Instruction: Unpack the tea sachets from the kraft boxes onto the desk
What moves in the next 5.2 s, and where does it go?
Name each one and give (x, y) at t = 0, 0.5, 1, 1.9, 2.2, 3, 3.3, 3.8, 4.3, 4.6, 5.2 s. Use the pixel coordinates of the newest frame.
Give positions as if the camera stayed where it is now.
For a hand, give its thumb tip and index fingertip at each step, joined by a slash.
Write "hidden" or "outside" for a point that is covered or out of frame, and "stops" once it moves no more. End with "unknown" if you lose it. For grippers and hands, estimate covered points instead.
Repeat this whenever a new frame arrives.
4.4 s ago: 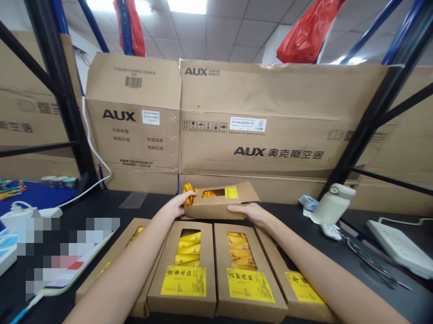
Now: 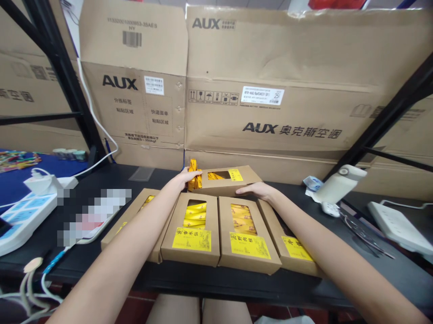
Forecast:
bunch of orange tea sachets: (194, 176) (189, 169) (212, 173) (217, 173) (215, 175) (180, 165) (182, 164) (183, 161) (208, 161) (239, 170) (245, 187)
single orange tea sachet: hidden (203, 178) hidden hidden hidden (203, 178) (199, 176) (213, 160) (242, 181) (247, 183) (250, 187)
left hand: (204, 172)/(198, 169) (191, 158)/(185, 158) (220, 172)/(216, 162) (224, 177)/(223, 159) (224, 178)/(222, 158) (176, 154)/(173, 155) (179, 153)/(176, 154) (183, 151)/(171, 149) (217, 158)/(209, 146) (251, 172)/(246, 154) (260, 189)/(248, 168)
right hand: (237, 192)/(233, 187) (248, 166)/(248, 173) (233, 174)/(241, 157) (225, 182)/(234, 156) (225, 183)/(228, 161) (204, 176)/(204, 174) (198, 178)/(198, 175) (219, 154)/(224, 147) (251, 170)/(253, 165) (257, 170)/(255, 167) (265, 187)/(256, 173)

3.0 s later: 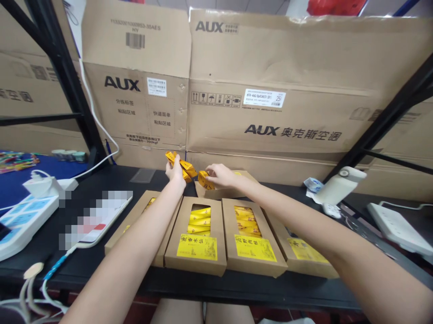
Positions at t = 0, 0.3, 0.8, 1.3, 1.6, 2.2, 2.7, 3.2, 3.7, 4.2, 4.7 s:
bunch of orange tea sachets: (182, 167) (184, 166) (185, 162) (211, 163) (243, 172) (249, 189) (256, 211) (257, 208) (266, 185) (276, 192) (273, 193)
single orange tea sachet: (205, 180) (201, 177) (215, 161) (245, 183) (250, 185) (253, 188) hidden hidden hidden hidden hidden
left hand: (178, 155)/(175, 157) (181, 155)/(177, 156) (185, 152)/(173, 151) (220, 160)/(212, 147) (255, 174)/(250, 156) (265, 191)/(251, 169) (271, 207)/(264, 193) (271, 205)/(273, 198) (267, 198)/(255, 175) (267, 207)/(264, 181) (271, 202)/(263, 186)
right hand: (207, 177)/(206, 175) (200, 180)/(200, 176) (222, 155)/(226, 148) (254, 172)/(255, 167) (261, 172)/(258, 169) (269, 189)/(259, 175) (271, 214)/(254, 186) (269, 212)/(256, 188) (273, 189)/(272, 178) (274, 205)/(281, 177) (278, 202)/(272, 182)

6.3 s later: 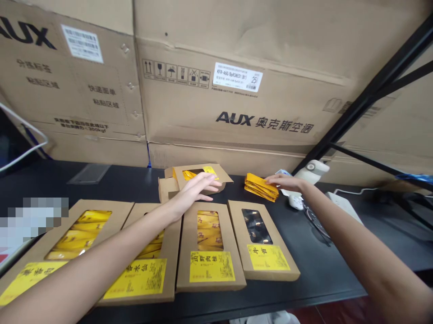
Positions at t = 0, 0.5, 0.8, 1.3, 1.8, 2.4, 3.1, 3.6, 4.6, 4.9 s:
bunch of orange tea sachets: (261, 187) (261, 187) (259, 186) (258, 186) (257, 185) (259, 184) (261, 180) (270, 182) (273, 183) (273, 183)
right hand: (265, 183)/(261, 184) (250, 183)/(249, 167) (250, 189)/(243, 175) (257, 193)/(244, 187) (265, 191)/(247, 186) (256, 194)/(278, 177) (251, 189)/(271, 175) (269, 191)/(284, 176) (271, 188)/(285, 182) (272, 188)/(283, 183)

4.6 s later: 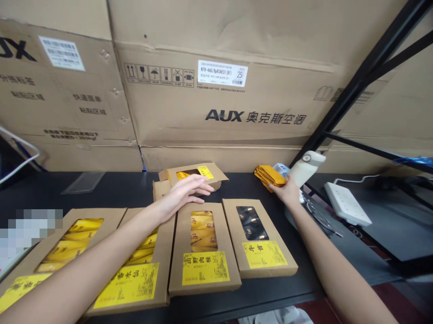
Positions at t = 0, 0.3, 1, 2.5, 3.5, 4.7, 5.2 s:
kraft window box of orange sachets: (192, 176) (192, 176) (192, 176) (192, 176) (192, 176) (200, 173) (199, 163)
left hand: (205, 177)/(209, 181) (206, 177)/(209, 181) (206, 177)/(209, 181) (204, 177)/(209, 180) (207, 172)/(211, 177) (183, 184)/(179, 175) (176, 167)/(180, 171)
right hand: (268, 183)/(282, 176) (269, 183)/(281, 177) (267, 181)/(281, 177) (269, 182)/(281, 177) (269, 175)/(278, 176) (220, 169)/(215, 161) (220, 157)/(213, 151)

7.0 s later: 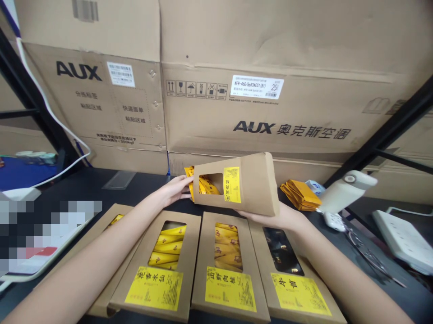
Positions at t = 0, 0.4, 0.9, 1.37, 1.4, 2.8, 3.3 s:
kraft window box of orange sachets: (233, 184) (240, 177) (241, 177) (240, 177) (240, 177) (228, 192) (228, 194)
bunch of orange tea sachets: (200, 184) (198, 184) (197, 183) (194, 185) (193, 185) (183, 172) (200, 190)
left hand: (197, 176)/(199, 178) (198, 179)/(198, 177) (195, 178)/(197, 177) (196, 177)/(197, 176) (196, 177)/(197, 176) (176, 166)/(173, 164) (195, 177)/(195, 173)
right hand: (243, 217)/(232, 201) (249, 206)/(238, 191) (249, 207)/(238, 191) (250, 209)/(241, 194) (250, 209)/(241, 194) (251, 210)/(257, 215) (250, 199)/(242, 181)

